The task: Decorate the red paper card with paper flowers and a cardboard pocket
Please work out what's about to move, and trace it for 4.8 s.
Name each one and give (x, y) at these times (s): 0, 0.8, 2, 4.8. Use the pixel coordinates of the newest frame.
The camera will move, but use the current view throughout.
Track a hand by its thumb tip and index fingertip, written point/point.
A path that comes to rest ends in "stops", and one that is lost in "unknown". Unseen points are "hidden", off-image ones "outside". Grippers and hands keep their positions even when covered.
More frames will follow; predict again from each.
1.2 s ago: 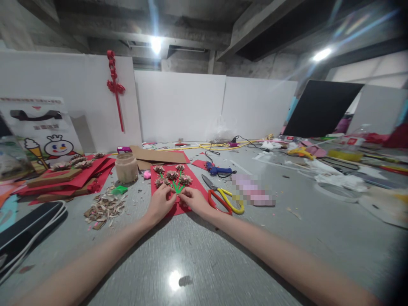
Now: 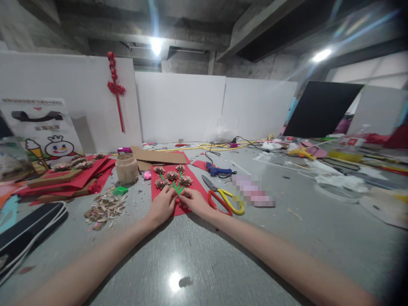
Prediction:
left hand: (175, 196)/(177, 198) (177, 197)/(178, 201) (133, 190)/(135, 193) (163, 195)/(163, 192)
right hand: (177, 195)/(180, 200) (177, 196)/(180, 200) (180, 193)/(181, 197) (222, 195)/(216, 192)

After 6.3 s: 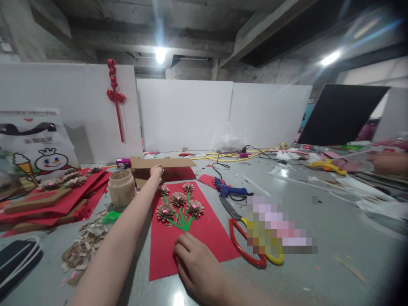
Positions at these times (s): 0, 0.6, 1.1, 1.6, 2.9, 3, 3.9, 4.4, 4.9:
large brown cardboard sheet: (164, 163) (187, 164) (169, 289) (184, 301) (186, 279) stops
red and yellow scissors: (247, 232) (247, 232) (247, 232) (247, 232) (239, 225) (238, 224) (230, 198) (221, 206) (229, 203)
left hand: (164, 163)/(163, 162) (178, 207)/(171, 170) outside (155, 263)/(158, 255) outside/(184, 254) outside/(189, 265) outside/(193, 276) unknown
right hand: (179, 258)/(174, 262) (206, 218)/(195, 201) outside/(218, 275) outside/(224, 292) unknown

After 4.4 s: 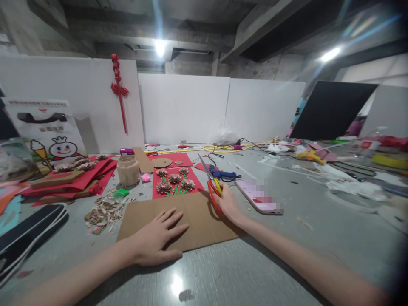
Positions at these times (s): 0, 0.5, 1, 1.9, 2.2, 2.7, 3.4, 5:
red and yellow scissors: (213, 183) (219, 181) (222, 182) (219, 185) (217, 187) (215, 188) (212, 190) (196, 162)
right hand: (215, 191)/(215, 188) (221, 191)/(223, 186) (223, 191)/(224, 186) (221, 194)/(223, 189) (219, 194)/(222, 190) (218, 196)/(220, 191) (217, 196)/(220, 192) (196, 159)/(200, 160)

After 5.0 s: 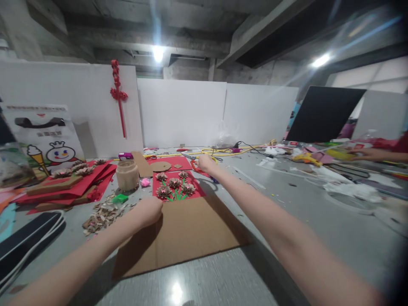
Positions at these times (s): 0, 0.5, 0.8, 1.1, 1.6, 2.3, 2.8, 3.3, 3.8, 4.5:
red and yellow scissors: (196, 167) (184, 163) (182, 164) (184, 170) stops
small bag of pink clay: (145, 182) hidden hidden hidden (166, 168) (174, 168) (173, 171) (171, 165) (173, 168) (177, 164)
left hand: (160, 209)/(158, 212) (146, 182)/(148, 183) (148, 183)/(150, 185) (147, 175)/(150, 177) (160, 171)/(165, 168) (176, 175)/(173, 174) (171, 177)/(173, 176) (172, 171)/(170, 177) (173, 173)/(169, 174) (172, 169)/(168, 160)
right hand: (196, 163)/(199, 164) (186, 164)/(188, 161) (186, 168)/(188, 167) (185, 161)/(183, 161) (176, 171)/(174, 171) (172, 171)/(174, 174) (171, 173)/(173, 175) (174, 170)/(170, 171) (173, 172)/(171, 172) (180, 163)/(176, 162)

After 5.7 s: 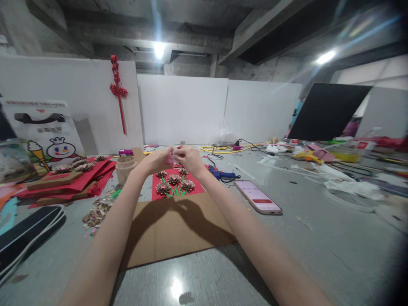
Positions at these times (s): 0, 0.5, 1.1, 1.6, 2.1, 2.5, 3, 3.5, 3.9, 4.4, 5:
small bag of pink clay: (171, 159) (172, 161) (171, 162) (168, 162) (167, 163) (162, 169) (149, 177) (142, 193) stops
left hand: (171, 166)/(172, 158) (170, 168)/(173, 161) (168, 169)/(170, 162) (168, 171)/(166, 163) (166, 173)/(166, 163) (160, 180)/(162, 171) (152, 188)/(152, 183) (158, 177)/(152, 175) (178, 159)/(176, 164) (177, 157)/(175, 161) (176, 157)/(174, 160)
right hand: (174, 156)/(172, 160) (178, 157)/(173, 159) (176, 156)/(172, 158) (178, 154)/(176, 157) (180, 148)/(181, 157) (175, 159)/(179, 162) (177, 156)/(179, 164) (176, 161)/(178, 163) (173, 163)/(177, 163) (172, 161)/(181, 161) (176, 155)/(175, 158)

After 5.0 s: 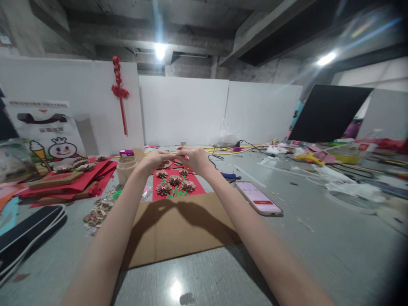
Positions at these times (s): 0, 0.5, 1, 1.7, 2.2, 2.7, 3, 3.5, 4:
left hand: (177, 157)/(175, 160) (173, 161)/(168, 165) (170, 170)/(167, 170) (165, 172)/(168, 169) (165, 172)/(166, 169) (165, 170)/(166, 171) (162, 178)/(163, 178) (163, 200)/(165, 204) (163, 199)/(163, 206)
right hand: (177, 156)/(176, 158) (178, 162)/(180, 163) (184, 165)/(182, 168) (186, 161)/(182, 164) (186, 165)/(184, 167) (188, 163)/(183, 165) (194, 170)/(191, 170) (196, 193)/(193, 195) (197, 195)/(196, 201)

